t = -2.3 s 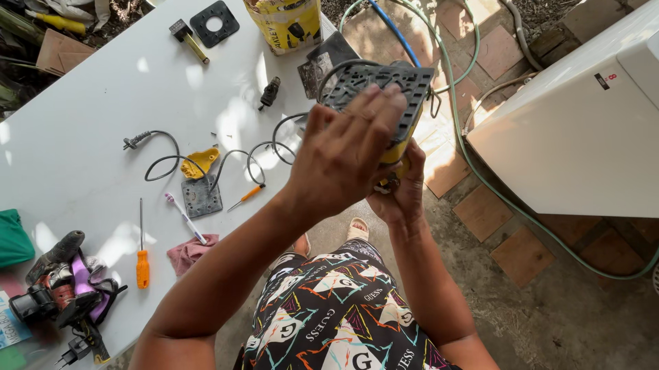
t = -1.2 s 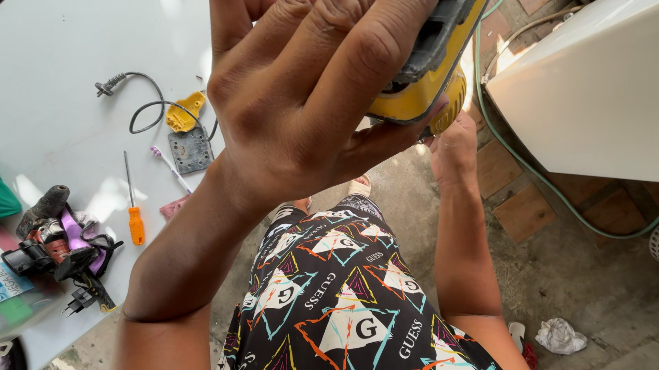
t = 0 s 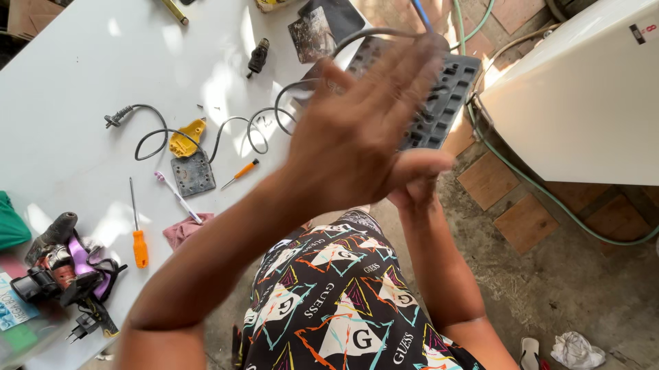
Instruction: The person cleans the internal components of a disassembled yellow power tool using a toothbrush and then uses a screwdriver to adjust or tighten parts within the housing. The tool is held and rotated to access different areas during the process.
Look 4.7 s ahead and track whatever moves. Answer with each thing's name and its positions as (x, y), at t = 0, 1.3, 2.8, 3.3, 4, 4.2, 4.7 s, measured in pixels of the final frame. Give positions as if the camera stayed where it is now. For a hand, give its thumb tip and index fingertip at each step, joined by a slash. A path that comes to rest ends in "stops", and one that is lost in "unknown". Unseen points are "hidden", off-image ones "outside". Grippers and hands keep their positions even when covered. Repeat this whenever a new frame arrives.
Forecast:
yellow and black palm sander: (427, 98) (411, 103) (420, 182) (406, 190) (400, 194) (368, 166) (344, 170)
left hand: (437, 146)/(421, 49) (389, 137)/(374, 4) (386, 235)/(389, 124) (371, 250)/(367, 141) (356, 263)/(348, 157) (329, 222)/(312, 142) (327, 239)/(300, 104)
right hand: (446, 141)/(401, 108) (438, 144)/(395, 126) (440, 167)/(402, 133) (423, 179)/(377, 152) (421, 184)/(369, 161) (423, 185)/(364, 167) (388, 176)/(348, 174)

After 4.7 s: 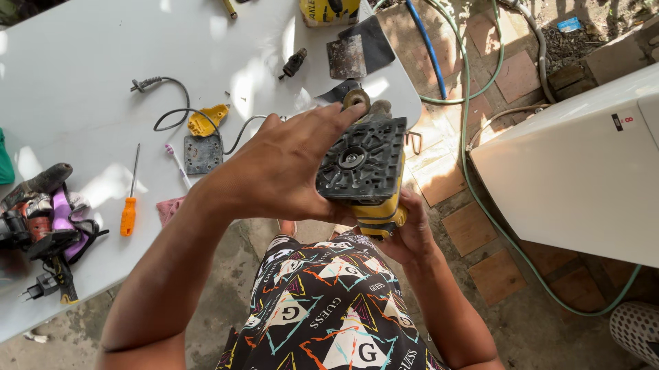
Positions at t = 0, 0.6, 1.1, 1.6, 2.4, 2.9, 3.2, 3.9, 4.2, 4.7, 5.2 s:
yellow and black palm sander: (369, 173) (394, 162) (316, 142) (336, 179) (323, 171) (330, 168) (333, 166) (340, 149) (363, 133) (399, 129) (386, 128)
left hand: (350, 229)/(350, 103) (373, 199)/(399, 110) (291, 144)/(308, 114) (295, 156)/(333, 151) (288, 174)/(325, 161) (288, 172)/(322, 156) (289, 173)/(326, 156) (296, 158)/(338, 152) (323, 147)/(347, 165) (362, 174)/(352, 159) (386, 191)/(317, 127)
right hand: (403, 188)/(364, 181) (448, 194)/(416, 185) (484, 220)/(489, 213) (369, 220)/(392, 151) (345, 182)/(337, 135) (356, 180)/(344, 129) (359, 177)/(346, 126) (375, 159)/(367, 105) (382, 141)/(371, 95) (434, 107)/(393, 99) (430, 113)/(406, 115)

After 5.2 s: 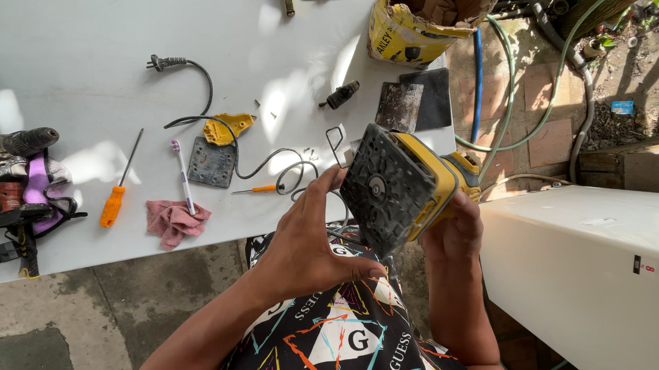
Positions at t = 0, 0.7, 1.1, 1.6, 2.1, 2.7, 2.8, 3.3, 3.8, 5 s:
yellow and black palm sander: (407, 189) (392, 190) (395, 192) (401, 197) (419, 219) (416, 220) (416, 222) (436, 209) (439, 221) (433, 214)
left hand: (379, 269)/(334, 165) (352, 257)/(333, 152) (361, 266)/(333, 156) (374, 286)/(338, 167) (353, 299)/(347, 186) (340, 291)/(344, 205) (341, 288)/(346, 204) (360, 288)/(366, 212) (360, 309)/(375, 238) (356, 298)/(373, 237)
right hand: (458, 189)/(432, 171) (432, 198)/(414, 166) (439, 199)/(420, 169) (455, 202)/(427, 175) (443, 249)/(451, 175) (449, 242)/(452, 171) (460, 239)/(453, 166) (460, 197)/(408, 166) (445, 184)/(399, 170) (429, 187)/(388, 168)

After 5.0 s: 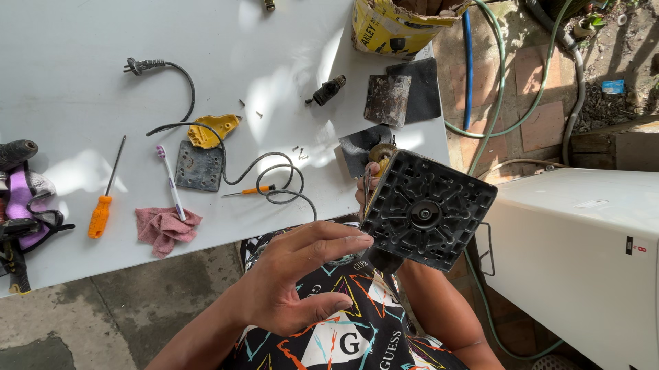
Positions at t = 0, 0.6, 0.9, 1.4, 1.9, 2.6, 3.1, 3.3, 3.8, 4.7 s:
yellow and black palm sander: (426, 210) (370, 184) (345, 185) (321, 181) (364, 161) (361, 190) (317, 189) (317, 187) (317, 183) (325, 174)
grey power cord with plug: (206, 127) (206, 127) (206, 127) (206, 127) (206, 127) (164, 70) (185, 83) (184, 73) stops
left hand: (348, 305)/(361, 243) (302, 212)/(315, 189) (301, 203)/(297, 187) (294, 191)/(292, 183) (283, 192)/(272, 167) (161, 36)/(149, 30) (189, 75)/(191, 69) (199, 83)/(201, 67) (295, 206)/(299, 176) (296, 176)/(309, 158)
right hand: (420, 183)/(377, 166) (388, 198)/(403, 153) (347, 210)/(377, 158) (319, 206)/(330, 155) (383, 164)/(403, 143) (377, 197)/(378, 198) (314, 180)/(339, 207) (310, 180)/(335, 205) (355, 201)/(359, 195) (347, 193)/(348, 187)

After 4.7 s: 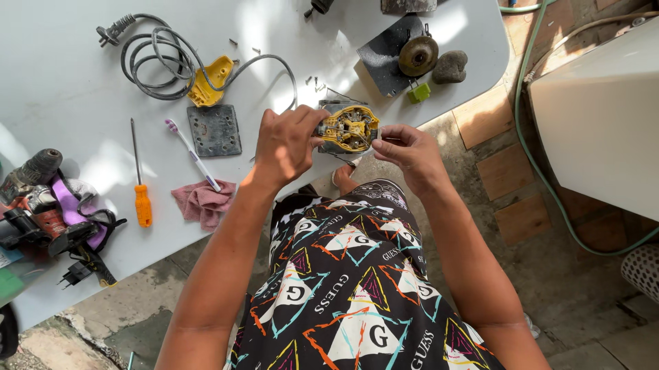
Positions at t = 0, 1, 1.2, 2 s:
left hand: (316, 141)/(325, 116) (361, 147)/(362, 129) stops

